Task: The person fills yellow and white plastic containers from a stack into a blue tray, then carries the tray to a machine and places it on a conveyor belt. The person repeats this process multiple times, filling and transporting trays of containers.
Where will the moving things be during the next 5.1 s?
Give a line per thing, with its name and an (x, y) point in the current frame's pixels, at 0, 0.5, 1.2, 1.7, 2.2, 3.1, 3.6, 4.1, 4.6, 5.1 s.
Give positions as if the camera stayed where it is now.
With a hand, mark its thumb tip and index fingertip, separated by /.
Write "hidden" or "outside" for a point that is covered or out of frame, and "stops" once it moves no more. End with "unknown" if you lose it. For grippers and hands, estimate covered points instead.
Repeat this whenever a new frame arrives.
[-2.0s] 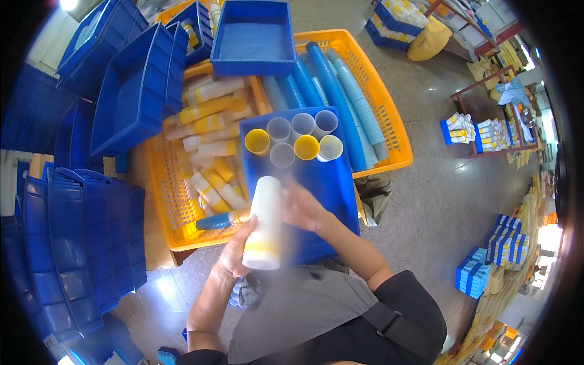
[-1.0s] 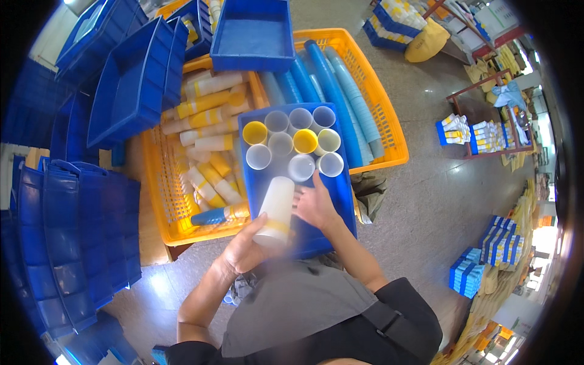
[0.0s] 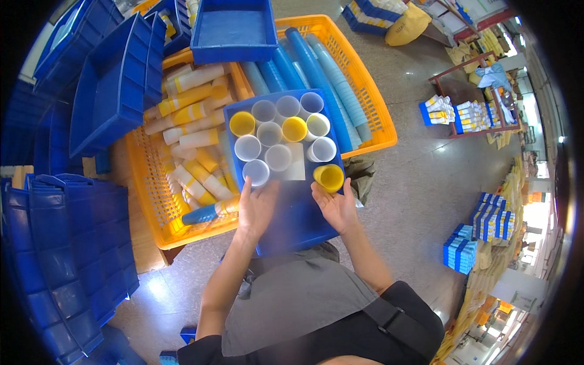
stack of white and yellow cups: (192, 184) (181, 181) (185, 158) (266, 224) (268, 252) (270, 222) hidden hidden hidden hidden
stack of white and yellow cups: hidden hidden hidden hidden hidden (205, 201) (185, 181) (191, 203) (201, 237) (288, 258)
white plastic cup: hidden hidden hidden hidden (282, 198) (279, 185) stops
left hand: (243, 181)/(264, 176) (204, 180)/(205, 175) (201, 162)/(183, 146) (237, 233)/(240, 216) (236, 262)/(240, 251) (242, 229)/(249, 213) (199, 167)/(197, 162) (181, 158)/(180, 153) (209, 249)/(188, 236) (272, 280)/(278, 263)
right hand: (345, 178)/(319, 179) (291, 176)/(293, 175) (280, 200)/(274, 198) (259, 200)/(243, 202) (282, 189)/(271, 186) (291, 199)/(278, 201) (346, 200)/(322, 200) (314, 219)/(303, 211) (258, 222)/(238, 233) (295, 228)/(281, 222)

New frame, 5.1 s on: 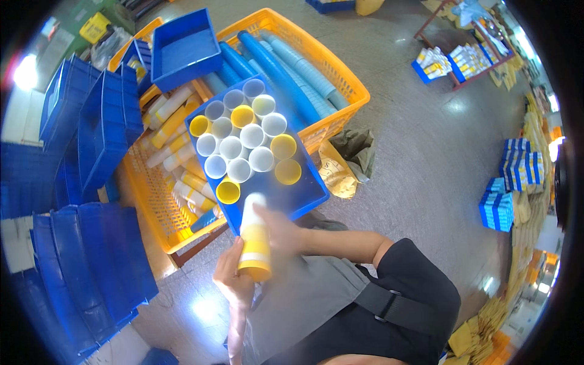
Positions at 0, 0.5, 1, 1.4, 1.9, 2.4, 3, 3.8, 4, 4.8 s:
stack of white and yellow cups: (255, 237) (236, 249) (233, 234) (267, 225) hidden hidden hidden hidden hidden hidden
long stack of white and yellow cups: hidden hidden (180, 198) (180, 198) (176, 194) (178, 187) (165, 258) (192, 295) (189, 303) (233, 303)
white plastic cup: hidden (256, 204) (252, 191) stops
white plastic cup: hidden hidden (235, 217) (311, 189) stops
yellow plastic cup: hidden hidden hidden (269, 223) (281, 201) (274, 201) (287, 200) stops
left hand: (240, 260)/(238, 241) (220, 261)/(218, 252) (218, 245)/(217, 232) (255, 224)/(259, 212) (197, 193)/(196, 192) (200, 190)/(187, 193) (220, 244)/(188, 227) (232, 264)/(204, 260) (242, 299)/(210, 262) (206, 291)/(221, 264)
right hand: (257, 206)/(250, 204) (262, 191)/(252, 196) (275, 226)/(271, 206) (305, 207)/(308, 177) (300, 209)/(293, 191) (262, 214)/(252, 199) (233, 234)/(211, 207) (248, 268)/(230, 243) (262, 283)/(234, 256) (180, 233)/(178, 242)

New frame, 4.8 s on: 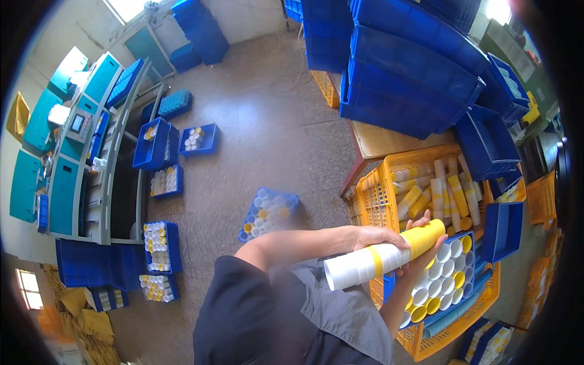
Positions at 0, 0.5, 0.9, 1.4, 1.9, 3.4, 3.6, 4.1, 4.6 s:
long stack of white and yellow cups: (383, 257) (378, 235) (322, 209) (300, 193) (354, 198) (372, 243) (381, 254) (381, 235) (416, 253)
yellow plastic cup: hidden (415, 210) (389, 144) (362, 134) hidden hidden hidden hidden hidden
yellow plastic cup: hidden hidden hidden hidden hidden (383, 211) (392, 231) (411, 268) (419, 263)
left hand: (411, 243)/(411, 255) (395, 241)/(393, 235) (326, 203)/(333, 214) (291, 186)/(305, 196) (341, 184)/(348, 204) (369, 225)/(365, 228) (372, 236)/(367, 249) (370, 228)/(365, 234) (397, 235)/(399, 235)
right hand: (444, 232)/(431, 217) (421, 211)/(407, 204) (379, 144)/(395, 137) (351, 134)/(367, 125) (384, 174)/(382, 175) (405, 294)/(425, 281) (401, 283)/(408, 269) (404, 266)/(429, 261) (377, 276)/(412, 259)

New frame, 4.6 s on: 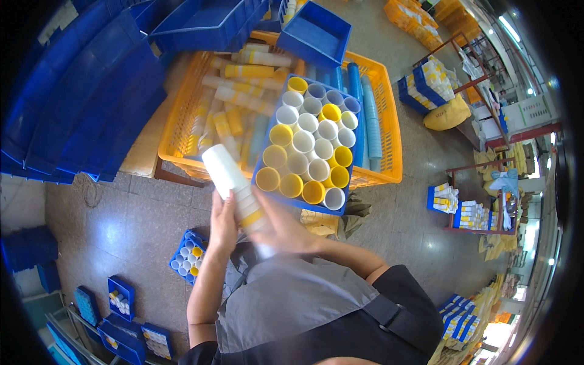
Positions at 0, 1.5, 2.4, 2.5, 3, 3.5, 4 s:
blue plastic tray: (308, 144) (199, 271) (193, 284) (193, 284) (193, 284) hidden hidden
white plastic cup: (292, 99) (175, 271) hidden hidden hidden hidden hidden
white plastic cup: (308, 122) (182, 274) hidden hidden hidden hidden hidden
white plastic cup: (346, 138) (193, 254) hidden hidden hidden hidden hidden
white plastic cup: (328, 130) (187, 264) hidden hidden hidden hidden hidden
white plastic cup: (287, 116) (182, 279) hidden hidden hidden hidden hidden
yellow plastic cup: (342, 156) (202, 261) hidden hidden hidden hidden hidden
white plastic cup: (303, 141) (191, 280) hidden hidden hidden hidden hidden
white plastic cup: (323, 149) (198, 270) hidden hidden hidden hidden hidden
yellow plastic cup: (280, 135) (189, 287) hidden hidden hidden hidden hidden
yellow plastic cup: (339, 176) (213, 267) hidden hidden hidden hidden hidden
white plastic cup: (318, 170) (208, 277) hidden hidden hidden hidden hidden
white plastic cup: (297, 162) (201, 287) hidden hidden hidden hidden hidden
yellow plastic cup: (275, 156) (200, 293) hidden hidden hidden hidden hidden
white plastic cup: (334, 198) (226, 274) hidden hidden hidden hidden hidden
yellow plastic cup: (313, 192) (221, 283) hidden hidden hidden hidden hidden
yellow plastic cup: (291, 185) (211, 295) hidden hidden hidden hidden hidden
yellow plastic cup: (267, 179) (209, 301) hidden hidden hidden hidden hidden
left hand: (225, 192)/(230, 184) (215, 294)/(221, 294) (157, 283)/(160, 280) (152, 282)/(156, 278) (129, 292)/(133, 289) (85, 313)/(88, 314) (74, 321)/(78, 322)
right hand: (258, 235)/(258, 187) (208, 176)/(196, 166) (94, 218)/(97, 215) (78, 239)/(81, 235) unknown

